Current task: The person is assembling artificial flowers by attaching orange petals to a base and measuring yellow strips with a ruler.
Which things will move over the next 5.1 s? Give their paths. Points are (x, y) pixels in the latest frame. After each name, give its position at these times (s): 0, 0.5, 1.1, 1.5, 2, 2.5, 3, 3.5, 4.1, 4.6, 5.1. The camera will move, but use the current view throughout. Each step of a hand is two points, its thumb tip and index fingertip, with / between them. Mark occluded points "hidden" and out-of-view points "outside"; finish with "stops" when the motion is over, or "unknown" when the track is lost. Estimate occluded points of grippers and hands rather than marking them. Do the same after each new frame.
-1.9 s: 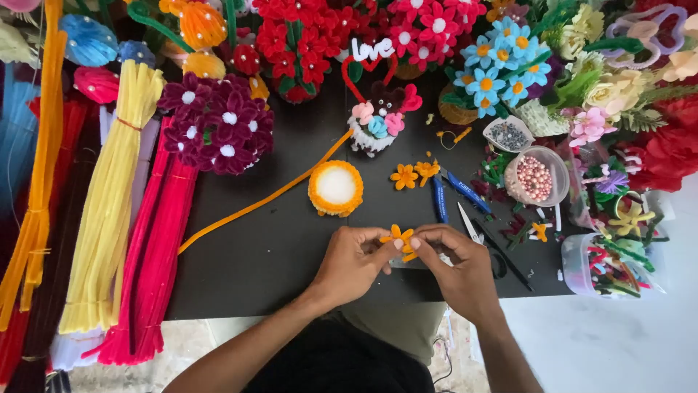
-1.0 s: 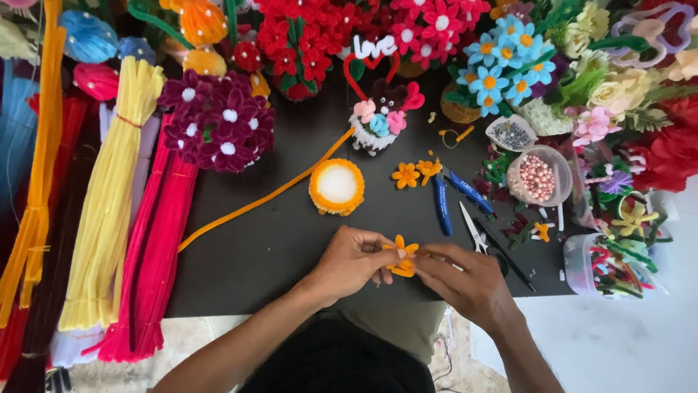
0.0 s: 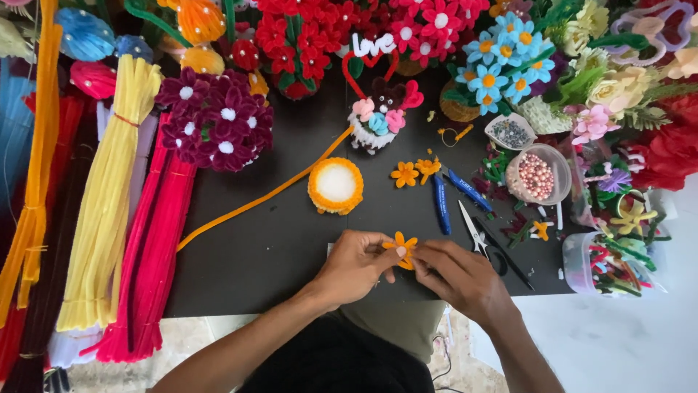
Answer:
orange pipe-cleaner flower: (401, 250) (403, 249) (396, 233) (399, 246) (401, 237) (400, 223) (404, 238) (404, 238) (401, 239) (406, 246) (406, 245)
left hand: (406, 248)/(409, 259) (403, 253)/(407, 259) (392, 234)/(396, 230) (399, 247)/(403, 256) (401, 241)/(400, 236) (399, 227)/(403, 227) (405, 236)/(409, 244) (402, 243)/(408, 245) (399, 243)/(404, 252) (406, 248)/(409, 258) (408, 247)/(408, 252)
right hand: (415, 267)/(417, 252) (422, 260)/(415, 253) (405, 239)/(406, 237) (416, 257)/(411, 254) (412, 240)/(410, 239) (410, 240)/(407, 234) (418, 244)/(415, 244) (419, 236)/(415, 240) (416, 240)/(412, 239) (417, 256)/(413, 243) (417, 255)/(412, 244)

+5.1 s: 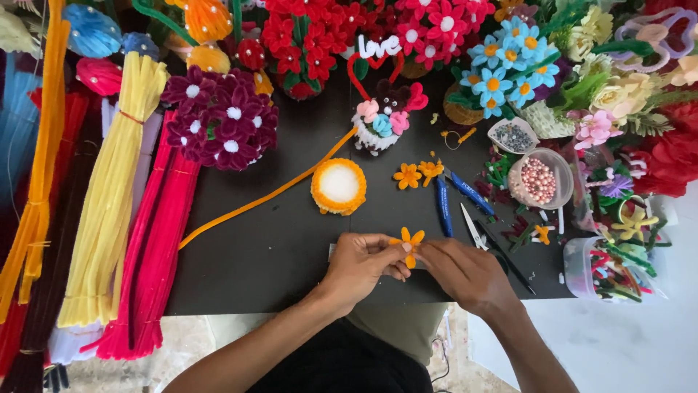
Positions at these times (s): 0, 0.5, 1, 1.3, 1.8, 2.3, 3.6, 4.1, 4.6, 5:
left hand: (410, 248)/(410, 253) (411, 240)/(411, 244) (404, 235)/(408, 233) (399, 239)/(404, 235) (408, 243)/(412, 253) (406, 244)/(408, 245) (408, 255)/(413, 256) (409, 249)/(412, 256) (411, 246)/(413, 252) (411, 245)/(415, 249)
right hand: (419, 256)/(414, 245) (417, 251)/(409, 240) (413, 241)/(411, 239) (414, 237)/(412, 248) (424, 258)/(418, 245) (419, 251)/(415, 244) (418, 256)/(419, 241) (419, 259)/(418, 246) (415, 258)/(418, 246) (419, 254)/(418, 241)

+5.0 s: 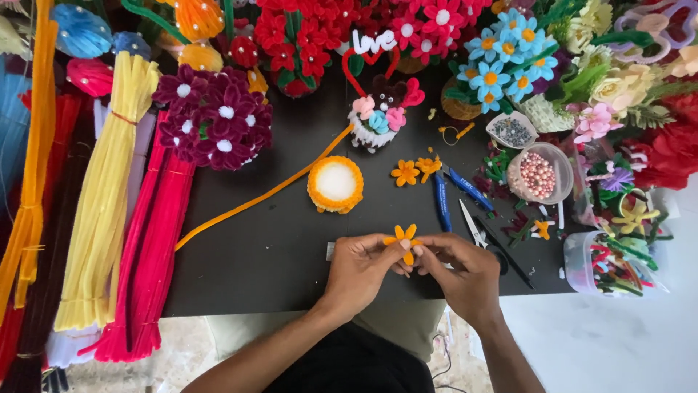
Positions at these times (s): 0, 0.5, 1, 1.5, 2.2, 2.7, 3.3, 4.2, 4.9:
left hand: (409, 242)/(413, 246) (405, 244)/(409, 243) (402, 241)/(406, 240) (403, 239)/(406, 237) (402, 237)/(405, 240) (401, 235)/(403, 236) (405, 237)/(408, 227) (405, 241)/(406, 239) (405, 239)/(410, 233)
right hand: (418, 252)/(416, 238) (416, 246)/(411, 242) (412, 244)/(408, 244) (417, 242)/(412, 243) (417, 240)/(411, 242) (415, 235)/(409, 240) (417, 230)/(411, 234) (411, 238)/(409, 246) (421, 229)/(419, 235)

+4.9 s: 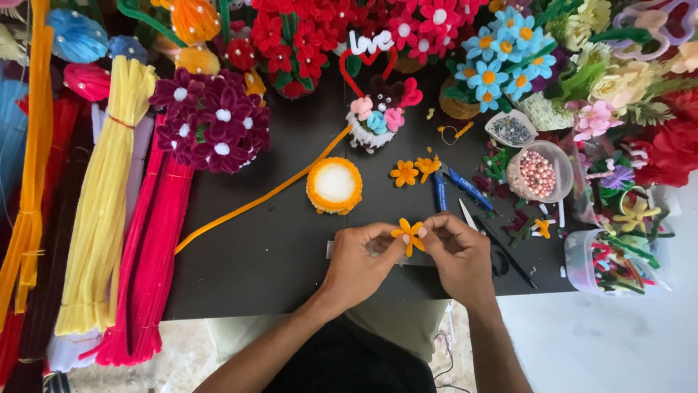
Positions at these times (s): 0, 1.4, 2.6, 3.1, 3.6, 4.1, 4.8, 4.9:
left hand: (405, 238)/(410, 232) (401, 243)/(410, 250) (406, 235)/(403, 234) (407, 235)/(404, 237) (407, 235)/(407, 229) (410, 237)/(409, 231) (409, 238)/(415, 233) (409, 237)/(416, 234)
right hand: (421, 228)/(420, 234) (413, 238)/(409, 246) (408, 235)/(409, 232) (409, 234)/(410, 236) (410, 231)/(409, 236) (411, 234)/(411, 235) (417, 226)/(420, 227) (416, 226)/(419, 227)

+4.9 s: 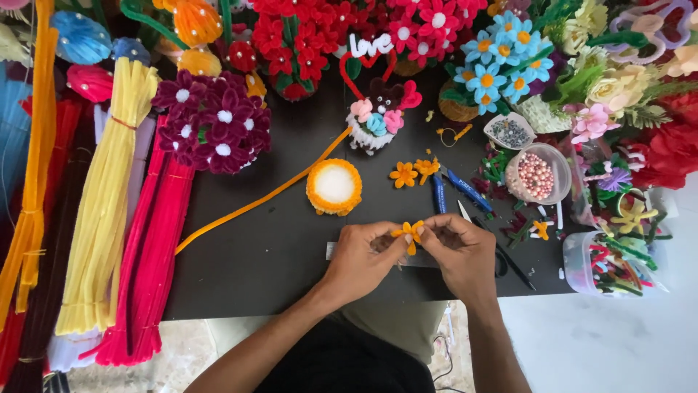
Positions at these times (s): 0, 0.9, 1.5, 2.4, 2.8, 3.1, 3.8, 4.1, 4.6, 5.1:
left hand: (408, 239)/(415, 236) (405, 237)/(405, 243) (405, 240)/(404, 244) (407, 246)/(409, 249) (409, 249)/(412, 250) (408, 244)/(412, 246) (402, 229)/(402, 227) (406, 229)/(405, 229) (406, 230)/(409, 225) (411, 228)/(415, 229)
right hand: (415, 228)/(418, 229) (417, 232)/(414, 236) (415, 235)/(416, 247) (421, 238)/(417, 251) (415, 242)/(414, 239) (412, 239)/(413, 239) (410, 225)/(407, 229) (410, 227)/(408, 229) (410, 226)/(408, 229) (419, 218)/(416, 219)

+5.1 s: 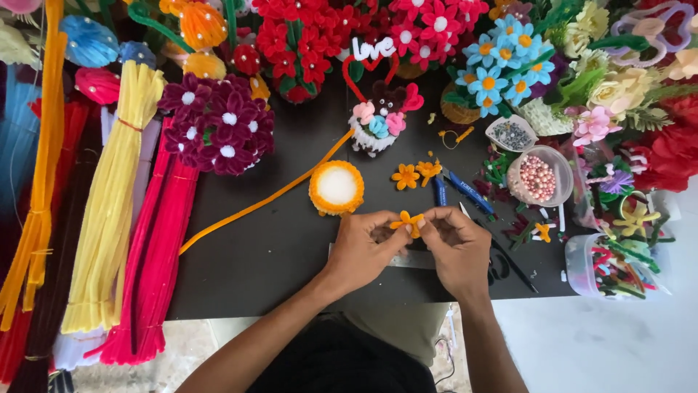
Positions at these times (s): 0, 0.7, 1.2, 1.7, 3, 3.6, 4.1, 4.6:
orange pipe-cleaner flower: (408, 223) (409, 231) (409, 230) (409, 231) (413, 240) (411, 231) (406, 232) (405, 234)
left hand: (413, 229)/(416, 230) (407, 235)/(405, 246) (406, 233)/(407, 245) (408, 235)/(406, 247) (416, 243)/(414, 251) (409, 234)/(410, 234) stops
right hand: (420, 220)/(418, 220) (421, 225)/(417, 231) (421, 228)/(418, 240) (420, 231)/(417, 241) (419, 240)/(414, 235) (413, 232)/(413, 230) (409, 229)/(409, 231) (412, 234)/(412, 237)

